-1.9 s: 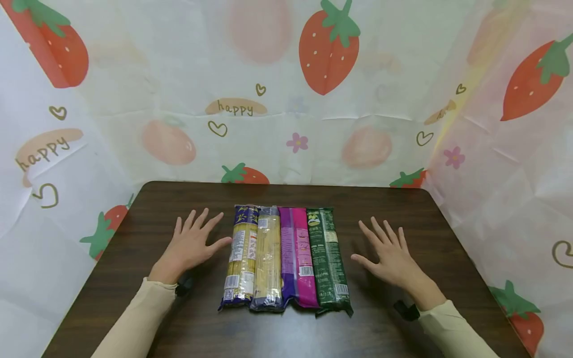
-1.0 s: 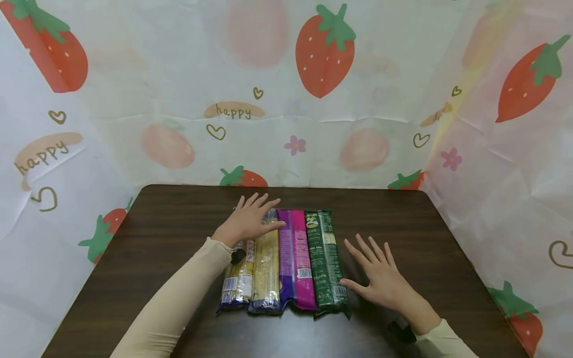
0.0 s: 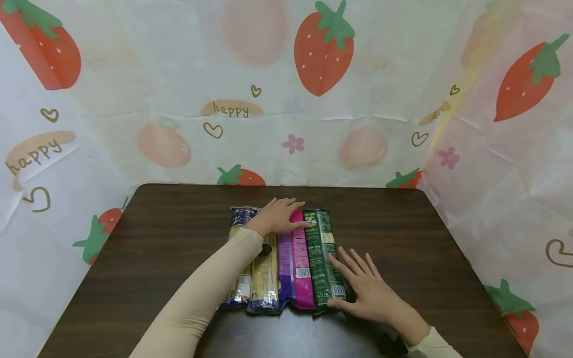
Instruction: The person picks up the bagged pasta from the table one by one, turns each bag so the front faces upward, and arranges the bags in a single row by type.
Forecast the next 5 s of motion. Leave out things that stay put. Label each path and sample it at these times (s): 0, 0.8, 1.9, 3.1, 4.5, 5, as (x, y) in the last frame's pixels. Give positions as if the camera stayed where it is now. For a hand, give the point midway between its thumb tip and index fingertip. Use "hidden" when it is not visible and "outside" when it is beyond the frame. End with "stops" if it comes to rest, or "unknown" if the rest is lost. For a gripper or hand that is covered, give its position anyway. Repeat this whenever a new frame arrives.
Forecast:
green pasta bag: (323, 260) (323, 260) (322, 259) (324, 258) (320, 246) (318, 241)
right hand: (322, 270) (315, 281) (314, 278) (321, 273) (319, 261) (320, 258)

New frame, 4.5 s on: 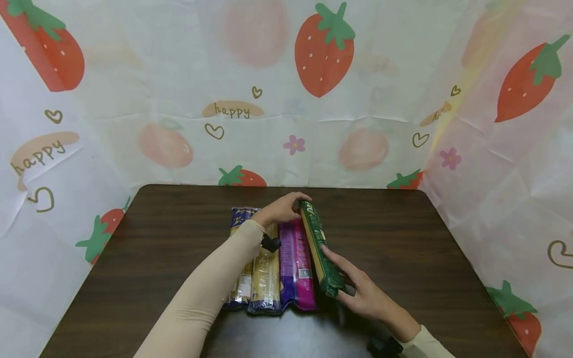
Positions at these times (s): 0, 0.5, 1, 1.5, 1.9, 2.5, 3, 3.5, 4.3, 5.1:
green pasta bag: (321, 247) (319, 242) (322, 241) (322, 236) (320, 232) (319, 231) (326, 227) (331, 230) (337, 232) (341, 231)
left hand: (302, 205) (299, 206) (300, 202) (297, 194) (297, 193) (297, 193) (300, 193) (311, 201) (321, 211) (322, 218)
right hand: (320, 262) (320, 258) (325, 251) (330, 240) (330, 240) (329, 245) (331, 243) (333, 245) (337, 243) (341, 244)

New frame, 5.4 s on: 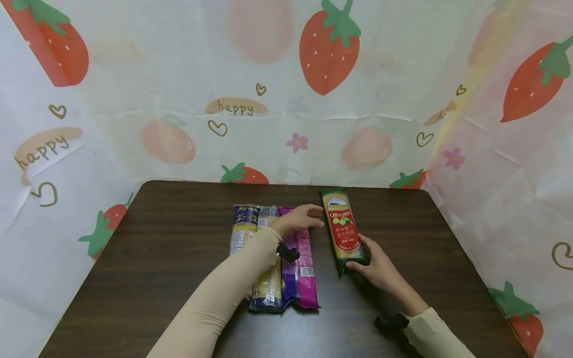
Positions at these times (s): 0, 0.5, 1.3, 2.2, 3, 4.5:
purple and pink pasta bag: (301, 259) (301, 259) (301, 259) (295, 256) (297, 254) (303, 232)
left hand: (317, 214) (303, 207) (287, 211) (287, 214) (287, 213) (285, 196)
right hand: (344, 243) (341, 244) (302, 264) (288, 275) (294, 271) (305, 250)

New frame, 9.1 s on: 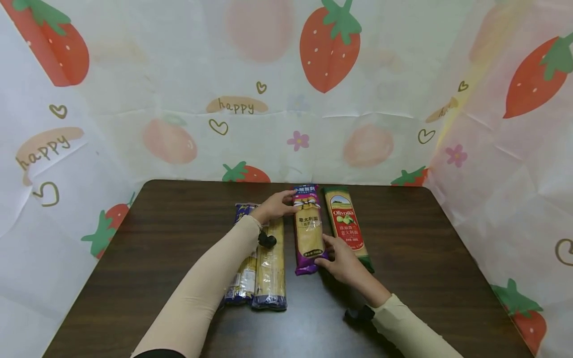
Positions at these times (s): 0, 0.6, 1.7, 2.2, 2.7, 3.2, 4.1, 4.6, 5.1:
clear spaghetti bag with navy label: (270, 257) (270, 257) (270, 257) (269, 256) (269, 255) (271, 254) (274, 253) (275, 246) (280, 239)
left hand: (294, 198) (284, 203) (268, 210) (268, 210) (268, 212) (264, 210) (265, 211) (265, 209) (268, 200)
right hand: (314, 243) (316, 241) (273, 261) (264, 272) (262, 273) (265, 272) (271, 268) (274, 260) (281, 254)

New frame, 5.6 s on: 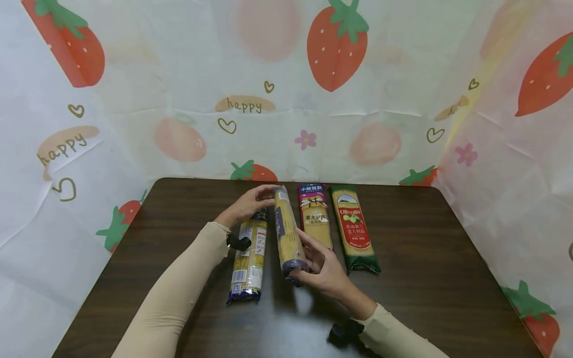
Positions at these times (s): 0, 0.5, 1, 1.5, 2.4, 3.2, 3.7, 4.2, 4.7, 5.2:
left hand: (275, 193) (272, 188) (271, 189) (267, 188) (272, 188) (275, 187) (275, 190) (275, 191) (274, 192) (264, 197)
right hand: (289, 243) (288, 240) (293, 242) (293, 244) (286, 244) (283, 239) (283, 240) (282, 241) (282, 242) (272, 252)

